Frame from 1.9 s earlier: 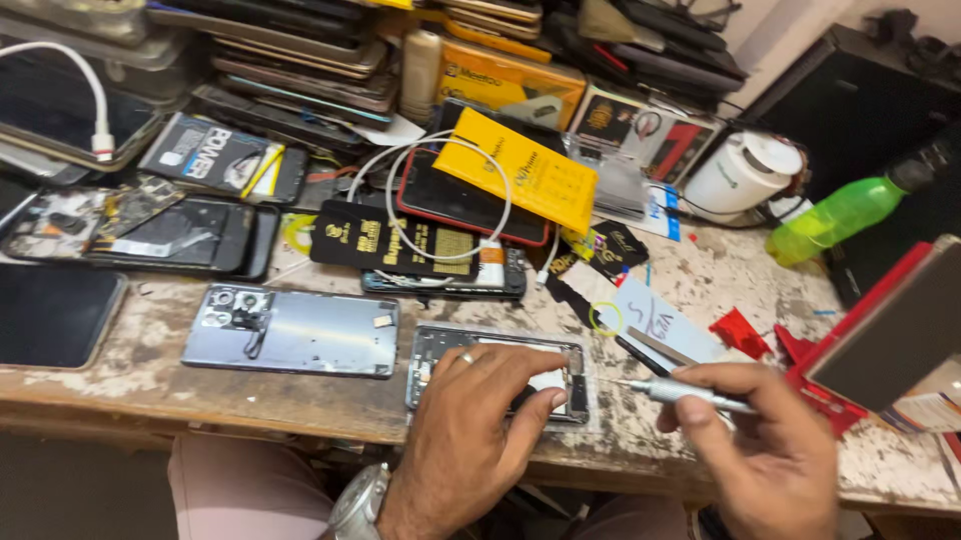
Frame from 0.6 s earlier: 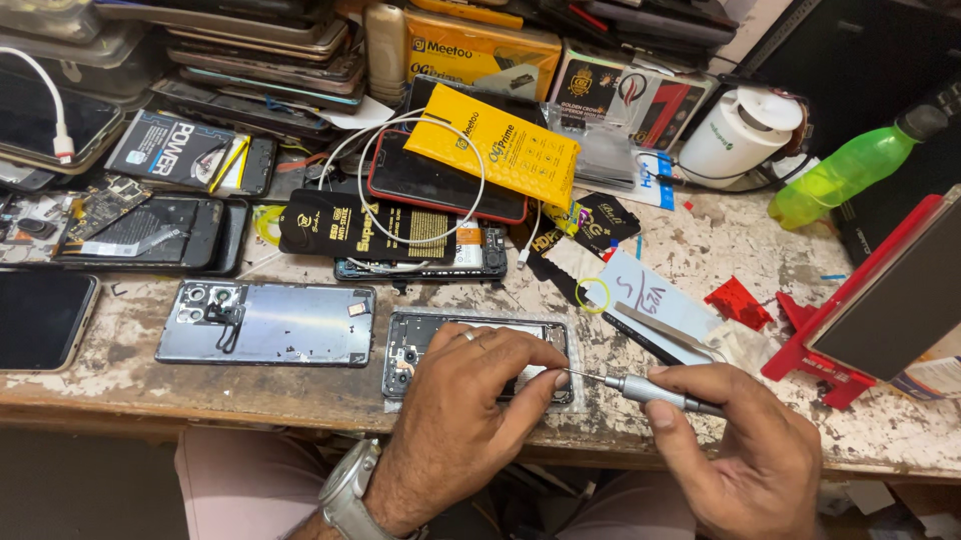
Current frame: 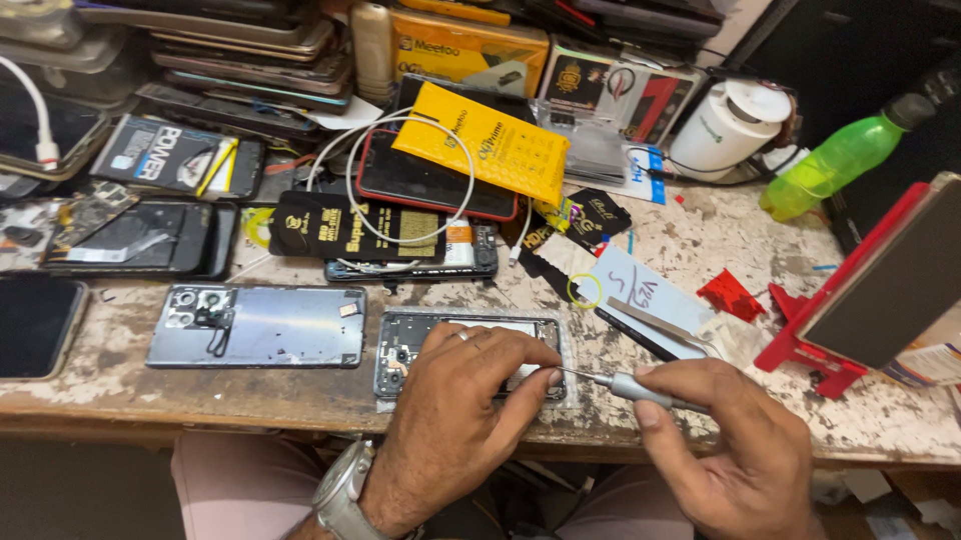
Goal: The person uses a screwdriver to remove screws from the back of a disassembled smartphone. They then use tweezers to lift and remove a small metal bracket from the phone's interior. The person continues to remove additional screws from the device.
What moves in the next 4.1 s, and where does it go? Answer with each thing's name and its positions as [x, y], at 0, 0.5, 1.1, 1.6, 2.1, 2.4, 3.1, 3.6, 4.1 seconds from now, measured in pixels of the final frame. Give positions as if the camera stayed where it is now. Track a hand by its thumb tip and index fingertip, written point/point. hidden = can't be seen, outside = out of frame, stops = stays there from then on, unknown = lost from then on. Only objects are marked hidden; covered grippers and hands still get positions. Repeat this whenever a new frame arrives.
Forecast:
silver precision screwdriver: [643, 391] [645, 395] [651, 390] [597, 399] [576, 390] [573, 383] [563, 386] [582, 383] [415, 275]
left hand: [547, 382]/[546, 366] [548, 381]/[550, 367] [540, 392]/[541, 340] [523, 416]/[528, 376] [522, 416]/[525, 380] [519, 417]/[521, 381] [519, 416]/[520, 383] [517, 416]/[519, 383] [487, 448]/[495, 414]
right hand: [646, 406]/[653, 376] [646, 405]/[656, 377] [649, 403]/[654, 375] [606, 420]/[600, 391] [584, 419]/[579, 374] [571, 397]/[605, 373] [572, 405]/[598, 381] [580, 400]/[602, 378] [413, 290]/[404, 258]

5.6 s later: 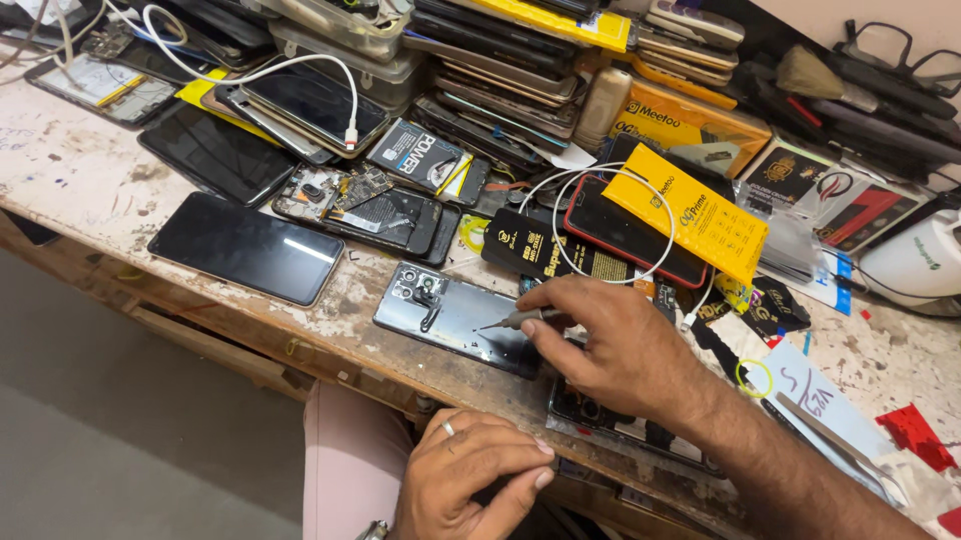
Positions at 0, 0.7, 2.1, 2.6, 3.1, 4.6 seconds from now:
silver precision screwdriver: [529, 316] [727, 407] [813, 483] [811, 479] [807, 428] [739, 392]
left hand: [547, 475]/[540, 458] [579, 394]/[594, 374] [684, 425]/[694, 429] [706, 430]/[715, 417] [724, 512]/[721, 438] [710, 506]/[702, 437]
right hand: [529, 331]/[526, 309] [732, 424]/[730, 386] [808, 496]/[825, 465] [814, 498]/[830, 468] [804, 444]/[799, 421] [759, 404]/[787, 398]

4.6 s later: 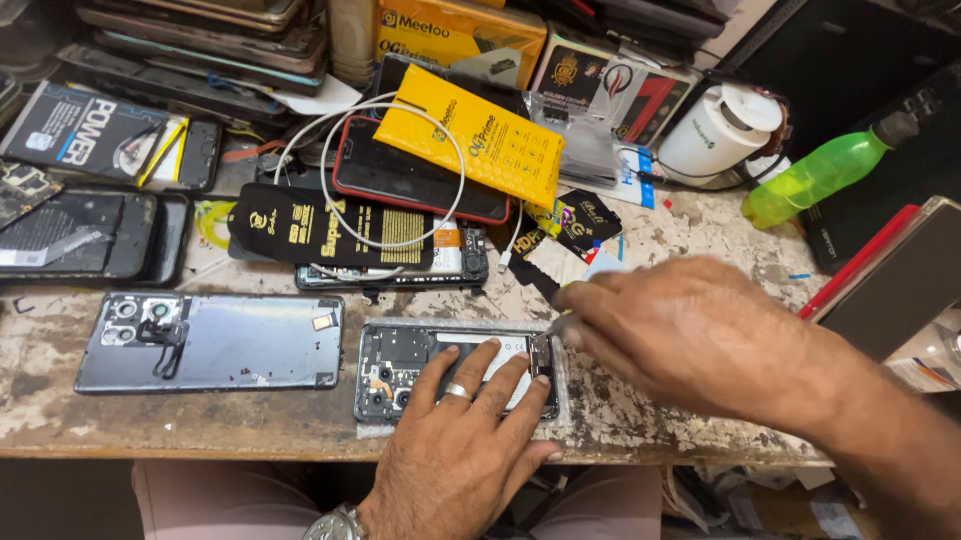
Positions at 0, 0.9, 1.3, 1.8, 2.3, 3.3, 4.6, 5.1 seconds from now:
silver precision screwdriver: [562, 324] [555, 324] [539, 323] [554, 326] [582, 312] [607, 320] [618, 362] [612, 365]
left hand: [553, 452]/[536, 382] [555, 453]/[537, 384] [554, 453]/[537, 383] [554, 447]/[536, 380] [556, 452]/[537, 383] [521, 397]/[515, 331] [526, 427]/[536, 338] [525, 428]/[528, 342]
right hand: [580, 333]/[606, 315] [559, 327]/[588, 311] [549, 346]/[533, 299] [555, 339]/[544, 309] [610, 316]/[564, 304] [595, 330]/[581, 304] [566, 362]/[567, 338] [564, 362]/[564, 342]

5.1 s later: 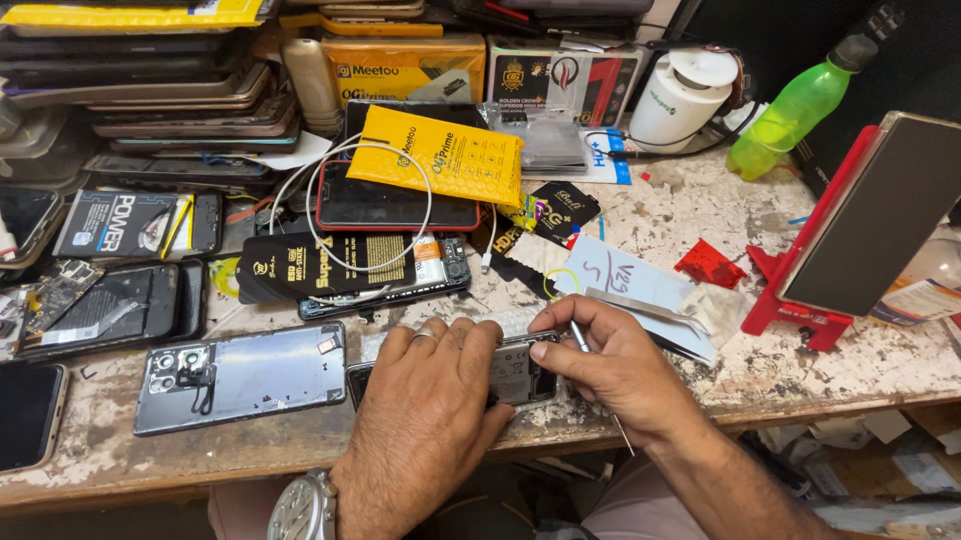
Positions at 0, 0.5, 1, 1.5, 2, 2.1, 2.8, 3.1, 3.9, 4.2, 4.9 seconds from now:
left hand: [503, 417]/[486, 338] [501, 415]/[485, 338] [497, 417]/[483, 342] [498, 415]/[481, 342] [500, 352]/[485, 350] [504, 350]/[486, 350] [526, 345]/[489, 344] [523, 341]/[486, 341] [507, 338]/[482, 342] [494, 336]/[484, 339] [495, 341]/[483, 336]
right hand: [536, 351]/[537, 333] [540, 346]/[536, 331] [538, 349]/[539, 330] [538, 351]/[540, 332] [539, 350]/[539, 326] [542, 350]/[542, 326] [537, 345]/[540, 329] [532, 337]/[536, 322] [532, 342]/[526, 328] [531, 341]/[527, 328] [519, 345]/[518, 329]

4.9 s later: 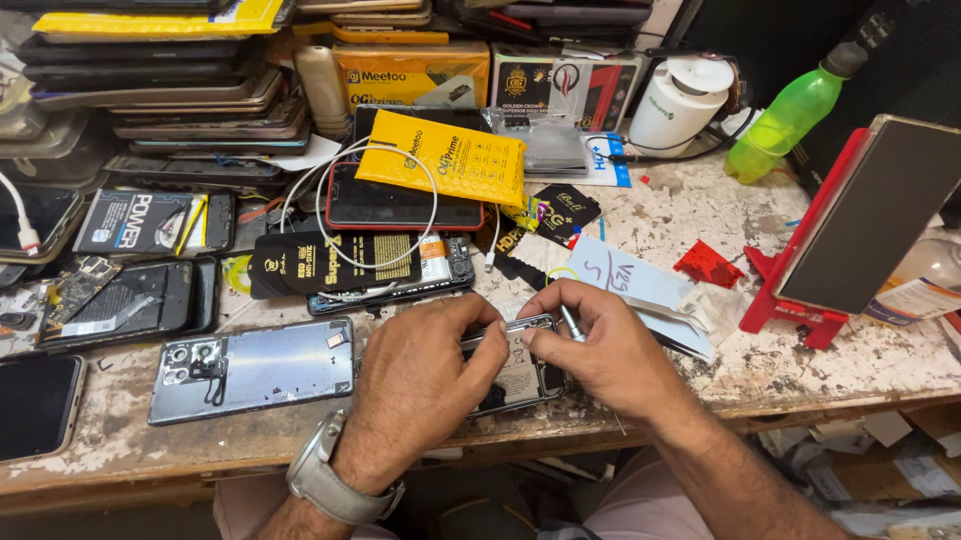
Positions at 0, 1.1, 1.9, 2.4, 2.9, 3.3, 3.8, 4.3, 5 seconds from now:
silver precision screwdriver: [575, 330] [577, 333] [578, 334] [577, 334] [580, 338] [578, 339] [584, 340] [590, 346] [713, 477]
opened smartphone with exposed battery: [468, 375] [468, 372] [467, 376] [467, 375] [476, 386] [478, 387] [471, 389] [489, 455] [485, 527]
left hand: [502, 331]/[490, 328] [499, 329]/[487, 329] [509, 336]/[488, 333] [510, 340]/[490, 333] [509, 336]/[486, 335] [509, 341]/[485, 340] [515, 351]/[494, 345] [495, 401]/[491, 390] [456, 468]/[467, 459]
right hand: [525, 337]/[523, 322] [529, 336]/[523, 321] [531, 337]/[525, 323] [531, 339]/[524, 328] [530, 347]/[522, 326] [535, 346]/[523, 330] [541, 348]/[533, 336] [555, 357]/[544, 322] [753, 408]/[693, 470]

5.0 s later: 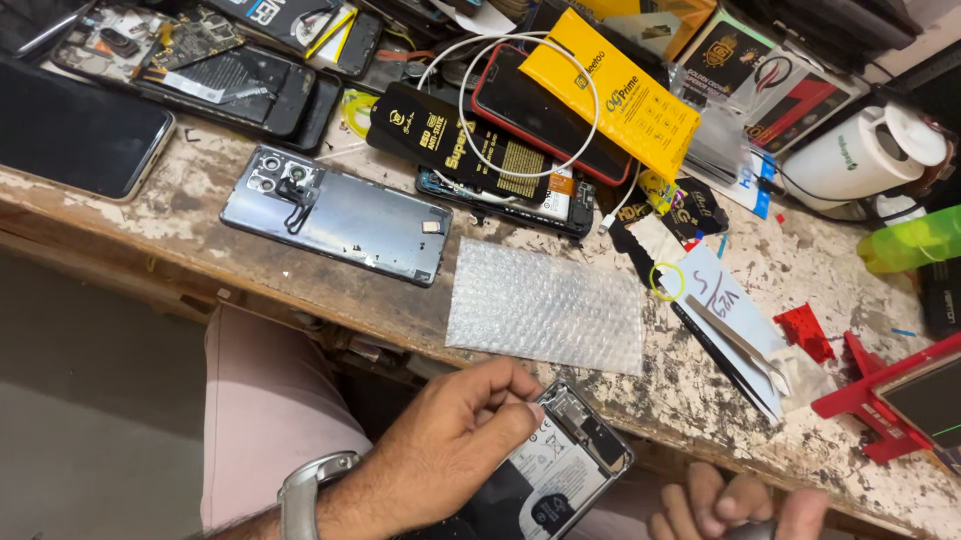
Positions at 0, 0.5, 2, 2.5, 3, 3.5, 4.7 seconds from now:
silver precision screwdriver: [751, 531] [605, 474] [585, 473] [569, 468] [566, 471] [571, 472] [563, 477]
opened smartphone with exposed battery: [538, 483] [531, 490] [528, 490] [525, 498] [524, 500] [527, 500] [521, 506]
left hand: [531, 415]/[535, 410] [535, 424]/[530, 419] [527, 427]/[525, 423] [529, 429]/[522, 420] [529, 429]/[521, 424] [529, 439]/[535, 429] [529, 440]/[515, 435]
right hand: [821, 488]/[739, 518] [598, 505]/[626, 485] [573, 503]/[596, 485] [561, 519]/[564, 507] [567, 527]/[575, 511] [569, 523]/[573, 509] [567, 527]/[578, 498]

